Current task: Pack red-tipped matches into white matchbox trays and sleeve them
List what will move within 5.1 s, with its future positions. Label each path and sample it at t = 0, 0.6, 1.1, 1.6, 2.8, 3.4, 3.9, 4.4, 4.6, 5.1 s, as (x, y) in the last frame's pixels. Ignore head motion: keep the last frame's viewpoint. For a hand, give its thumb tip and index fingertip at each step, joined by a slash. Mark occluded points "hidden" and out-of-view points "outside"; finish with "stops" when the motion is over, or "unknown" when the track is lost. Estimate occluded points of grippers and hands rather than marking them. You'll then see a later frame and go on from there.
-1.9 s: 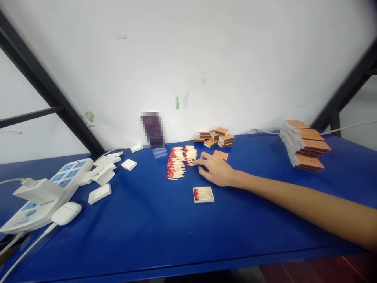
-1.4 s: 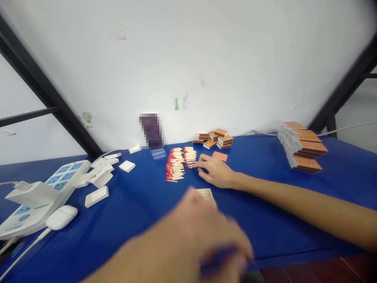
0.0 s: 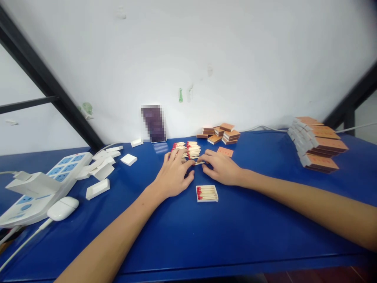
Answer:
small bunch of red-tipped matches: (198, 163) (198, 164) (197, 164) (198, 164) (197, 164) (197, 166) (198, 167) (203, 176) stops
left hand: (194, 171)/(195, 164) (192, 171)/(194, 163) (192, 172)/(195, 163) (192, 172)/(198, 164) (192, 171)/(193, 161) (188, 168)/(193, 163) (193, 170)/(195, 165) (201, 177)/(199, 177) stops
right hand: (204, 166)/(199, 164) (204, 166)/(198, 163) (204, 166)/(197, 162) (204, 166)/(197, 163) (204, 165)/(199, 161) (205, 165)/(201, 164) (203, 167)/(203, 168) (207, 177)/(209, 181) stops

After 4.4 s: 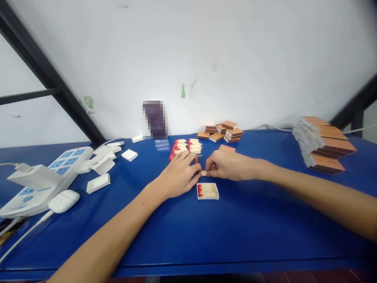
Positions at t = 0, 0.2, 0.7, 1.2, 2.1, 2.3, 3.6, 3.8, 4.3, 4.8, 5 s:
small bunch of red-tipped matches: (203, 173) (204, 173) (203, 173) (204, 173) (204, 172) (203, 172) (207, 185) stops
left hand: (201, 174)/(199, 174) (201, 174)/(199, 175) (200, 174)/(199, 174) (199, 173)/(201, 174) (198, 172)/(195, 173) (199, 173)/(195, 173) (204, 189)/(200, 191) (205, 187)/(204, 186) (205, 187)/(205, 186) (203, 186)/(204, 189) (202, 184)/(205, 188)
right hand: (208, 174)/(210, 178) (209, 174)/(211, 176) (208, 174)/(212, 176) (207, 174)/(210, 175) (213, 174)/(214, 176) (211, 174)/(213, 176) (216, 188)/(217, 189) (213, 188)/(218, 188) stops

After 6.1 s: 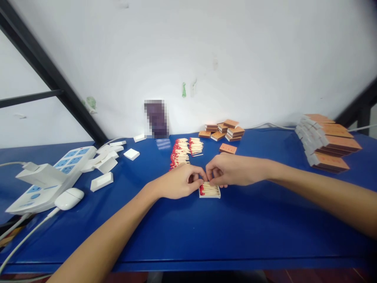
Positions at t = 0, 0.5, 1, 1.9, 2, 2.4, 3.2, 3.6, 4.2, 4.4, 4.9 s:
white matchbox tray with matches: (210, 190) (210, 190) (210, 190) (210, 190) (210, 190) (210, 190) (207, 175) (208, 178) (233, 177) (242, 177) (268, 175)
orange matchbox sleeve: (228, 148) (228, 148) (228, 148) (228, 148) (228, 148) (228, 148) (227, 164) (221, 173) (209, 177) (209, 178) (280, 175)
left hand: (203, 182)/(207, 186) (205, 181)/(207, 187) (205, 184)/(207, 187) (210, 202)/(206, 189) (210, 202)/(206, 188) (211, 202)/(205, 188) (208, 183)/(204, 170) (211, 188)/(206, 176) (213, 197)/(200, 178) (212, 196)/(200, 178) (170, 145)/(170, 149)
right hand: (213, 185)/(216, 187) (214, 185)/(217, 186) (214, 185)/(215, 186) (212, 190)/(216, 188) (211, 190)/(216, 188) (210, 190)/(215, 188) (232, 172)/(231, 164) (228, 181)/(225, 170) (217, 187)/(212, 177) (215, 186)/(212, 177) (290, 184)/(281, 179)

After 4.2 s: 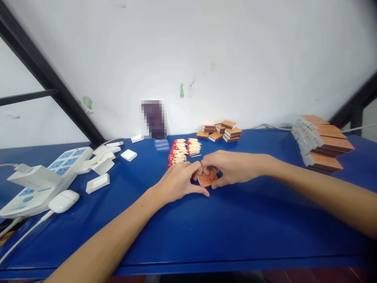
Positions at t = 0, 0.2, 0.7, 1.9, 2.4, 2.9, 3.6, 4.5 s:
white matchbox tray with matches: (230, 178) (239, 177) (264, 175) hidden hidden hidden hidden hidden
orange matchbox sleeve: (207, 178) (207, 178) (279, 176) hidden hidden hidden hidden hidden
empty white matchbox tray: (128, 155) (128, 155) (128, 155) hidden (207, 195) (212, 203) (209, 202) (209, 202)
left hand: (211, 197)/(198, 179) (209, 197)/(197, 179) (168, 146)/(168, 150) (147, 147)/(150, 146) (224, 192)/(226, 198) (220, 185)/(223, 191) (182, 159)/(185, 147) (175, 149)/(171, 161)
right hand: (215, 188)/(210, 178) (213, 187)/(209, 178) (286, 184)/(278, 179) (263, 168)/(256, 162) (199, 159)/(195, 150) (199, 156)/(194, 151) (198, 155)/(194, 151) (197, 158)/(189, 149)

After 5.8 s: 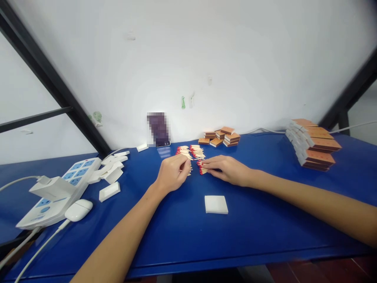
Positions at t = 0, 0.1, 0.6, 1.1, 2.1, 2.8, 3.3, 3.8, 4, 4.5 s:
left hand: (189, 161)/(185, 171) (190, 162)/(186, 172) (192, 164)/(194, 161) (197, 169)/(199, 160) (198, 170)/(201, 159) (198, 172)/(202, 164) (195, 169)/(200, 165) (195, 170)/(200, 167) (195, 168)/(200, 166) (200, 171)/(192, 180)
right hand: (208, 172)/(200, 171) (209, 173)/(202, 171) (212, 169)/(203, 162) (212, 171)/(204, 161) (212, 171)/(205, 167) (214, 171)/(206, 166) (216, 169)/(207, 160) (217, 171)/(206, 160) (215, 170)/(206, 162) (211, 174)/(202, 163)

